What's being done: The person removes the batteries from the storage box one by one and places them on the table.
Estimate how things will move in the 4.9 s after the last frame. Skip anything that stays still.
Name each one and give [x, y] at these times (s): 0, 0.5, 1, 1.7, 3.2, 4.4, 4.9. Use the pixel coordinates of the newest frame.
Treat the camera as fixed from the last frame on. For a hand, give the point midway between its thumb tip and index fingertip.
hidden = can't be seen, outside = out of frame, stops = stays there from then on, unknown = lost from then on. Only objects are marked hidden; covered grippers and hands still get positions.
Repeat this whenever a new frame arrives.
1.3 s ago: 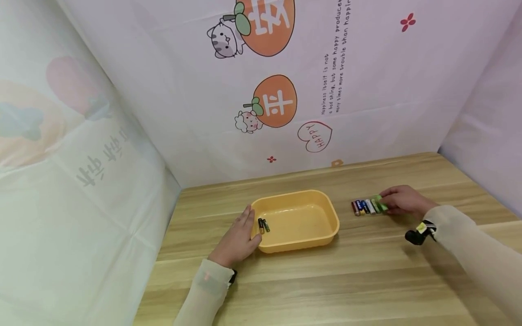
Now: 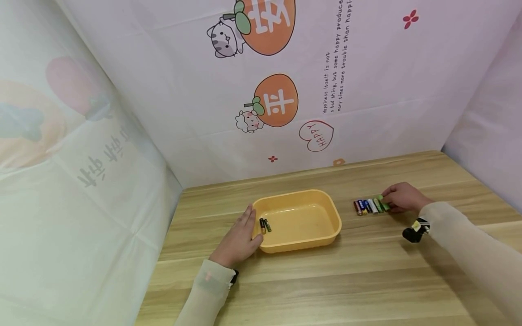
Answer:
right hand: [387, 199] [387, 199] [387, 199] [380, 190] [307, 190] [278, 203] [276, 209]

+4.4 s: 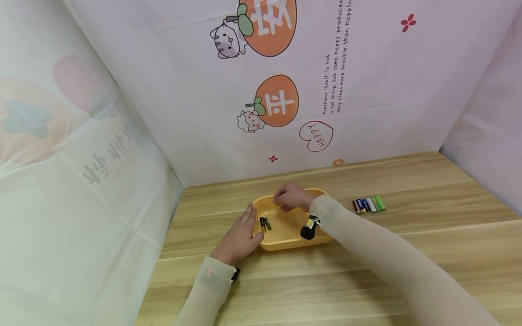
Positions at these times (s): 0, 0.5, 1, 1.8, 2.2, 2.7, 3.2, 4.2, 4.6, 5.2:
black and green battery: [268, 224] [268, 224] [268, 224] [268, 224] [269, 224] [270, 218] [274, 213] [291, 209] [297, 208] [310, 204]
right hand: [278, 201] [276, 208] [272, 218] [275, 223] [277, 221] [271, 214] [276, 210] [293, 205] [300, 204] [313, 199]

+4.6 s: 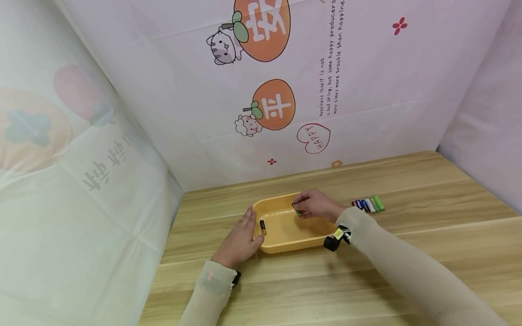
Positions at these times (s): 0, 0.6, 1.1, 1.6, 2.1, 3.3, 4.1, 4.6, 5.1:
black and green battery: [296, 210] [309, 205] [322, 203] [338, 203] [354, 206] [378, 204] [384, 202] stops
right hand: [299, 205] [311, 200] [323, 197] [340, 198] [356, 200] [381, 198] [386, 197] stops

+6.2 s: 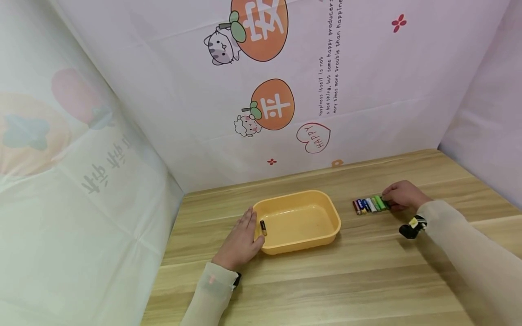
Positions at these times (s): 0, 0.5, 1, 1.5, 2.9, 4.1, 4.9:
right hand: [389, 196] [381, 189] [360, 184] [340, 185] [297, 205] [275, 219] [267, 228]

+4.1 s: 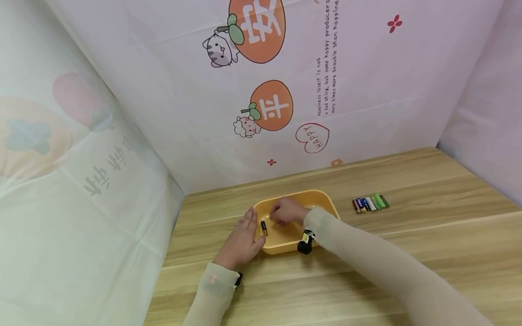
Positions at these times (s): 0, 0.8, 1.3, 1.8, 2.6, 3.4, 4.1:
black and gold battery: [264, 228] [262, 229] [261, 229] [262, 229] [274, 220] [287, 215] [309, 206]
right hand: [275, 219] [267, 228] [267, 227] [264, 228] [275, 218] [288, 212] [311, 203]

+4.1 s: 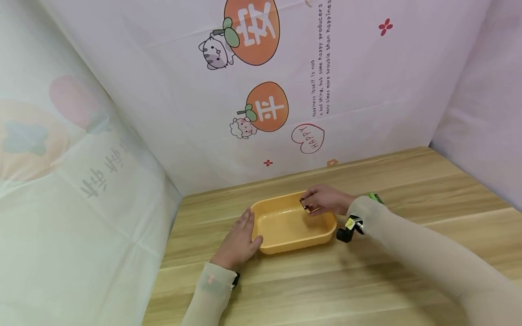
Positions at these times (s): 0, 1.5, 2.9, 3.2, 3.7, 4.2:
black and gold battery: [305, 206] [342, 199] [378, 193] [382, 191] [384, 195] [383, 197]
right hand: [307, 202] [344, 194] [378, 187] [382, 185] [384, 191] [384, 193]

